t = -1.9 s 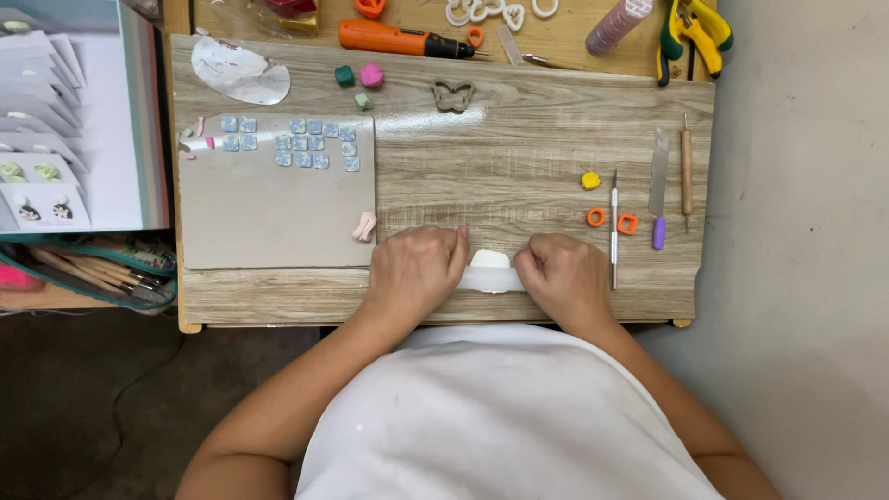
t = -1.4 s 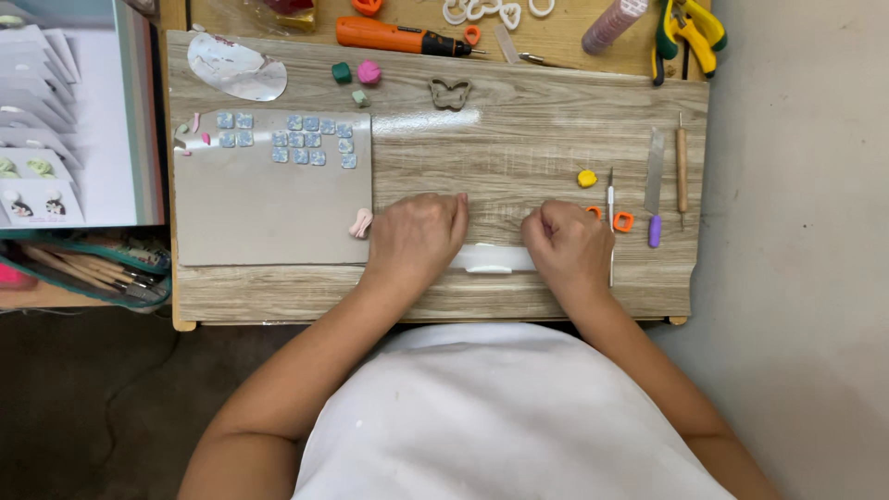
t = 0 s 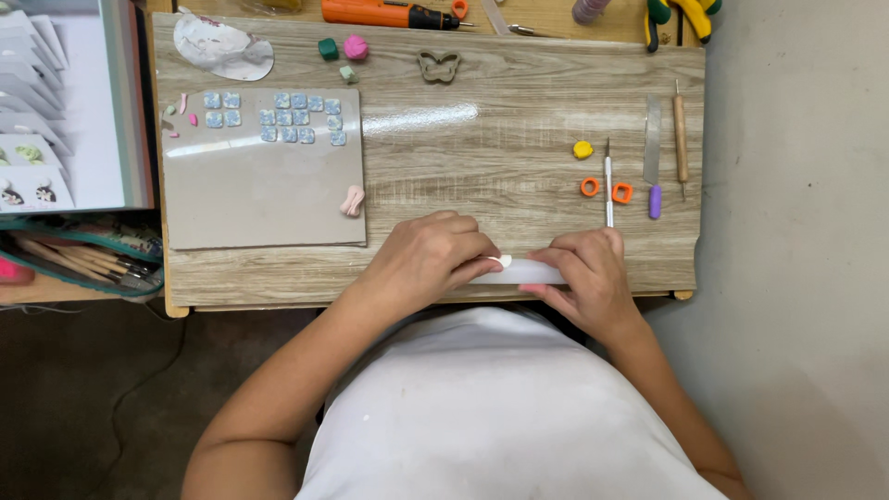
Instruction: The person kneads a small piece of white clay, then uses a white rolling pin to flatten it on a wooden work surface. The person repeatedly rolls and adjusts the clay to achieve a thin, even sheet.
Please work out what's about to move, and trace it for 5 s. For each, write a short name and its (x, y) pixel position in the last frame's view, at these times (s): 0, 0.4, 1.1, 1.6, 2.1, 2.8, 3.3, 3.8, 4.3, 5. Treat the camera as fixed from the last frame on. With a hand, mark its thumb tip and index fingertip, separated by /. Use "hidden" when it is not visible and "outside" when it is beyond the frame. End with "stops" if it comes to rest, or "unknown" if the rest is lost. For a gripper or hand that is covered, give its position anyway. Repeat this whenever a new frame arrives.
white clay piece: (493, 261) (488, 255) (482, 255) (476, 253) (476, 253) (476, 253) (476, 253) (476, 253) (476, 253) (483, 257)
white rolling pin: (506, 272) (499, 277) (492, 304) (484, 272) (478, 272) (478, 255) (480, 245) (482, 239) (483, 261) (482, 301)
left hand: (496, 262)/(487, 258) (487, 245)/(483, 244) (467, 259)/(473, 239) (449, 258)/(420, 275) (449, 253)/(431, 270) (445, 215)/(430, 239) (443, 194)/(426, 224) (442, 189)/(430, 215) (452, 241)/(433, 257) (485, 239)/(480, 230)
right hand: (523, 288)/(533, 255) (531, 288)/(535, 264) (534, 301)/(539, 283) (518, 285)/(528, 256) (501, 262)/(524, 276) (517, 226)/(534, 248) (526, 204)/(544, 231) (527, 193)/(546, 222) (498, 259)/(508, 237) (508, 305)/(519, 281)

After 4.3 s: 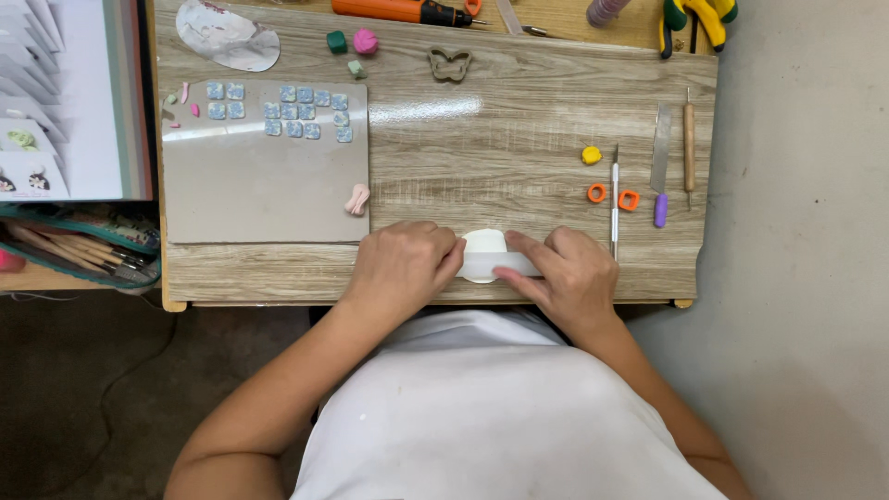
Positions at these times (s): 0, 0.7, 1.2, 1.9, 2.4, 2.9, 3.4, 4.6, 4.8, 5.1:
white rolling pin: (489, 265) (486, 304) (486, 316) (488, 275) (488, 272) (491, 259) (492, 249) (495, 274) (488, 294) (485, 307)
left hand: (458, 244)/(438, 259) (491, 242)/(486, 233) (482, 256)/(492, 232) (463, 263)/(437, 272) (462, 249)/(444, 270) (457, 217)/(442, 241) (452, 198)/(438, 225) (477, 254)/(449, 262) (492, 242)/(499, 233) (503, 243)/(506, 233)
right hand: (503, 263)/(515, 241) (511, 309)/(524, 286) (510, 317)/(522, 295) (509, 283)/(523, 258) (511, 255)/(540, 276) (535, 219)/(554, 255) (547, 198)/(561, 234) (510, 283)/(525, 257) (513, 300)/(524, 278) (519, 311)/(529, 288)

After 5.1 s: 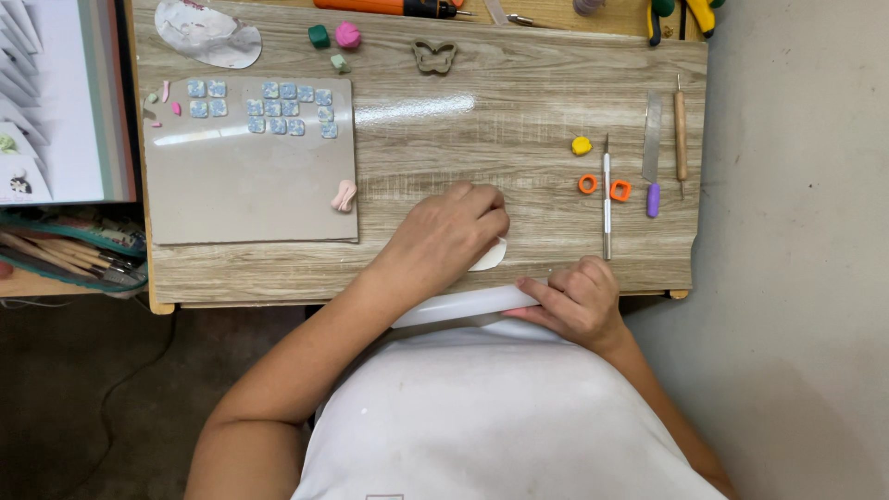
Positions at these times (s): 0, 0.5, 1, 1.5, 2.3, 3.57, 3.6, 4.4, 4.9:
white clay piece: (488, 253) (495, 273) (482, 245) (482, 245) (482, 245) (482, 245) (482, 245) (491, 261) (534, 236)
white rolling pin: (476, 303) (471, 314) (478, 276) (475, 268) (477, 240) (479, 269) (479, 272) (479, 298) (478, 299)
left hand: (493, 238)/(496, 227) (489, 257)/(489, 244) (458, 250)/(432, 256) (455, 247)/(436, 260) (450, 182)/(433, 214) (464, 250)/(444, 256) (466, 245)/(448, 250) (483, 258)/(476, 250) (513, 246)/(511, 238)
right hand: (511, 306)/(520, 282) (504, 312)/(516, 288) (504, 286)/(519, 260) (502, 279)/(510, 269) (517, 197)/(535, 233) (508, 280)/(514, 257) (508, 282)/(514, 260) (509, 301)/(514, 281) (512, 305)/(518, 281)

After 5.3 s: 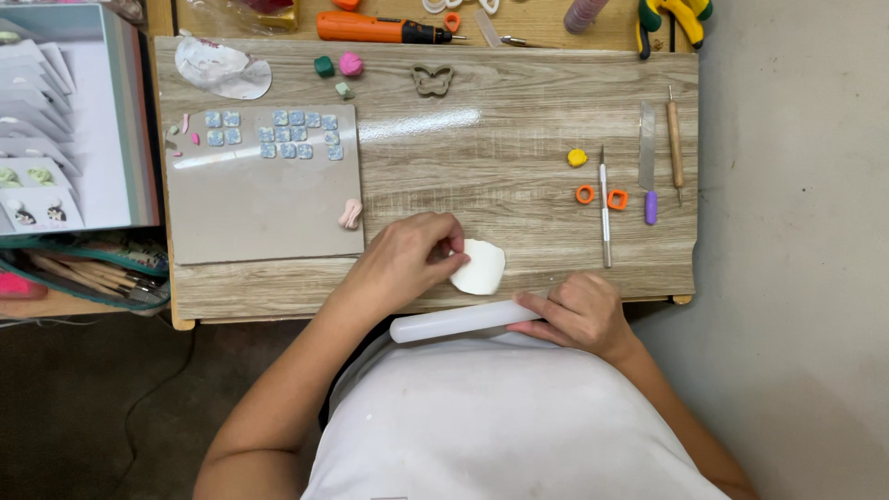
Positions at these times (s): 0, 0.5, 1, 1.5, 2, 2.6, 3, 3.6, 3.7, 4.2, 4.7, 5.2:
white rolling pin: (479, 318) (478, 304) (476, 280) (479, 272) (478, 261) (479, 241) (482, 234) (482, 236) (479, 238) (482, 262) (472, 244) (473, 223)
left hand: (463, 263)/(455, 250) (456, 256)/(446, 240) (454, 263)/(435, 280) (450, 244)/(436, 267) (442, 216)/(429, 249) (442, 184)/(429, 217) (443, 175)/(430, 204) (449, 175)/(434, 199) (449, 181)/(435, 204) (458, 226)/(441, 245) (478, 286)/(456, 286) (481, 284)/(465, 272)
right hand: (515, 318)/(520, 296) (520, 307)/(523, 284) (499, 293)/(520, 283) (510, 239)/(530, 264) (521, 219)/(538, 248) (526, 186)/(543, 220) (527, 172)/(542, 208) (529, 169)/(545, 205) (527, 176)/(547, 214) (506, 276)/(520, 242) (518, 254)/(520, 231) (534, 220)/(537, 214)

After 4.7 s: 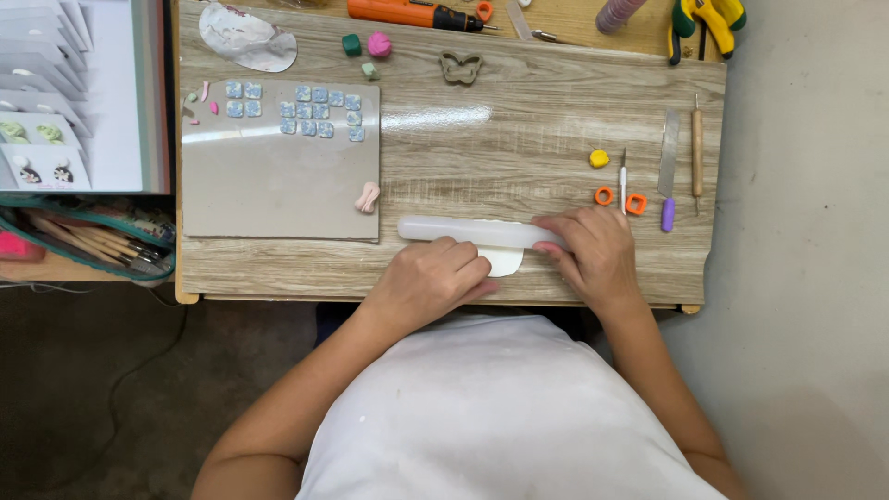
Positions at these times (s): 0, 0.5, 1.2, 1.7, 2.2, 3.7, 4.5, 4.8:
white clay piece: (496, 253) (496, 248) (498, 241) (497, 231) (515, 248) (507, 240) stops
white rolling pin: (489, 233) (491, 212) (536, 191) (554, 197) (551, 199) (503, 255) (505, 230) (507, 219)
left hand: (496, 275)/(471, 274) (497, 274)/(481, 260) (499, 257)/(489, 254) (501, 247)/(501, 242) (503, 257)/(507, 241) (469, 211)/(454, 237) (471, 169)/(457, 195) (470, 151)/(459, 176)
right hand: (536, 247)/(538, 223) (554, 213)/(556, 208) (613, 210)/(599, 213) (630, 219)/(614, 225) (631, 223)/(610, 219) (542, 221)/(559, 251) (558, 185)/(570, 220) (562, 166)/(576, 203)

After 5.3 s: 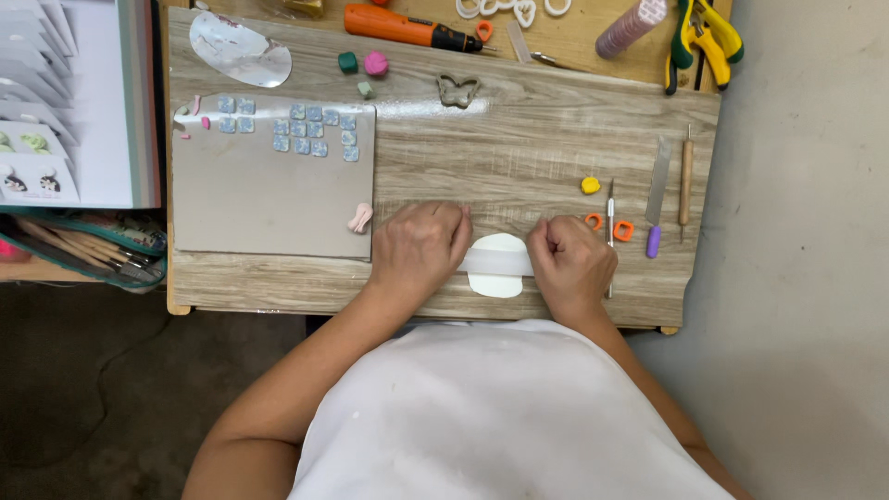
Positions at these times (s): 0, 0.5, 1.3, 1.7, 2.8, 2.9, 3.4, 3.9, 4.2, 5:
white clay piece: (496, 265) (496, 265) (496, 265) (496, 265) (496, 265) (496, 265) (500, 266) (505, 279) (513, 287) (502, 255)
white rolling pin: (495, 262) (501, 278) (502, 242) (502, 234) (499, 301) (495, 313) (504, 321) (500, 327) (496, 337) (497, 337)
left hand: (466, 211)/(451, 233) (466, 267)/(447, 279) (465, 190)/(449, 216) (468, 185)/(451, 208) (492, 251)/(479, 251) (498, 257)/(486, 255) (506, 246)/(507, 236) (507, 266)/(501, 258) (507, 292)/(494, 286) (471, 254)/(464, 241)
right hand: (544, 221)/(557, 259) (541, 281)/(560, 303) (558, 204)/(568, 240) (564, 194)/(571, 232) (519, 313)/(536, 296) (522, 327)/(540, 308) (533, 333)/(553, 314) (535, 337)/(553, 317) (533, 346)/(552, 326) (528, 348)/(548, 325)

